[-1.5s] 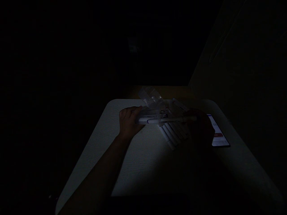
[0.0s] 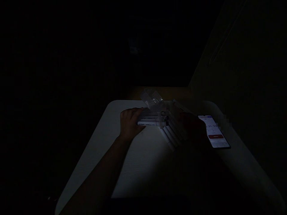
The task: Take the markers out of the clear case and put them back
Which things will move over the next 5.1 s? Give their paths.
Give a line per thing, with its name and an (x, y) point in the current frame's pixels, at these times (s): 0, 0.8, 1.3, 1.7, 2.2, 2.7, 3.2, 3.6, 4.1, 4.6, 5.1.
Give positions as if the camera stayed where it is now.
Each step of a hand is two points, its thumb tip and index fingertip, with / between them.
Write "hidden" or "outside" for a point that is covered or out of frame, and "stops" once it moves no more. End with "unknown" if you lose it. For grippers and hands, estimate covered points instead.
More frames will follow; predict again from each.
white marker with pink end: hidden (178, 121) (178, 120) (180, 118) (183, 114) (173, 114) (165, 115) (159, 116) (155, 116) stops
white marker: (178, 130) (178, 130) (178, 130) (178, 130) (178, 130) (178, 130) (178, 130) (178, 130) (178, 130) (178, 130) (177, 122)

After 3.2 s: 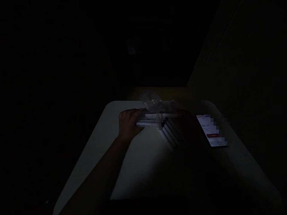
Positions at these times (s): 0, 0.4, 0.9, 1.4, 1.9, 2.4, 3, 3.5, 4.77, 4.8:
white marker with pink end: (164, 115) (157, 116) (153, 116) (152, 116) (152, 116) (152, 116) (152, 116) hidden hidden hidden
white marker: (176, 130) (176, 130) (176, 130) (176, 130) (175, 122) (186, 111) (180, 116) (170, 116) (158, 117) (158, 117)
right hand: (180, 116)/(175, 111) (174, 119)/(168, 112) (173, 122)/(166, 113) (176, 120)/(177, 115) (178, 121)/(179, 117) (194, 112)/(196, 109) (191, 113)/(195, 108) (183, 118)/(182, 112) (173, 119)/(167, 114) (173, 119)/(167, 114)

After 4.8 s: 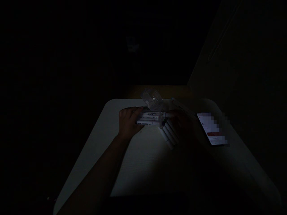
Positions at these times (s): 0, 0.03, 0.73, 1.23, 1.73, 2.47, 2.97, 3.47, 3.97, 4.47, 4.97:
white marker: (158, 115) (157, 115) (151, 116) (151, 116) (151, 116) (151, 116) hidden hidden hidden hidden hidden
white marker: hidden hidden hidden hidden (180, 111) (184, 109) (187, 107) (198, 110) (188, 113) (167, 115) (156, 116)
right hand: (173, 117)/(167, 112) (173, 117)/(167, 112) (176, 119)/(170, 118) (174, 125)/(173, 123) (179, 119)/(181, 115) unknown

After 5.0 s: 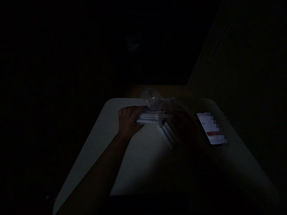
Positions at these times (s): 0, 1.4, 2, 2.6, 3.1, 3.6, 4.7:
white marker with yellow end: (172, 132) (172, 132) (173, 125) (183, 117) (198, 112) (185, 116) (159, 119)
right hand: (174, 118)/(170, 113) (173, 123)/(173, 120) (174, 123)/(175, 119) (187, 114)/(188, 109) (213, 111)/(225, 103) (201, 116)/(203, 107) (173, 123)/(168, 114)

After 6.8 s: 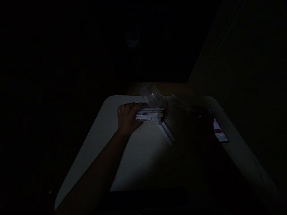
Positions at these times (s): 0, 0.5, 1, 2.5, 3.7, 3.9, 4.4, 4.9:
white marker with red end: (186, 108) (195, 106) hidden (154, 108) (154, 108) (154, 108) (154, 108) hidden
white marker: (169, 131) (169, 131) (169, 131) (170, 129) (182, 115) (186, 111) (195, 106) (182, 108)
right hand: (190, 107)/(191, 103) (221, 103)/(222, 99) unknown

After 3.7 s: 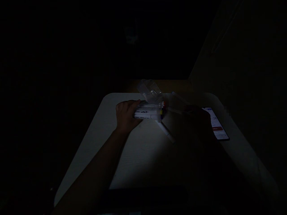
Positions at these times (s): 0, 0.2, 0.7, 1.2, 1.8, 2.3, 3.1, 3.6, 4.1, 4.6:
white marker: (182, 112) (185, 108) (194, 103) (180, 105) (170, 106) (161, 107) (153, 108) stops
right hand: (185, 112)/(184, 108) (192, 106)/(196, 99) (212, 100)/(222, 95) (196, 105)/(197, 93) (180, 105)/(182, 96) (176, 112)/(171, 102) (167, 120)/(165, 101) (167, 121)/(167, 103) (168, 125)/(169, 121) (169, 132)/(167, 127)

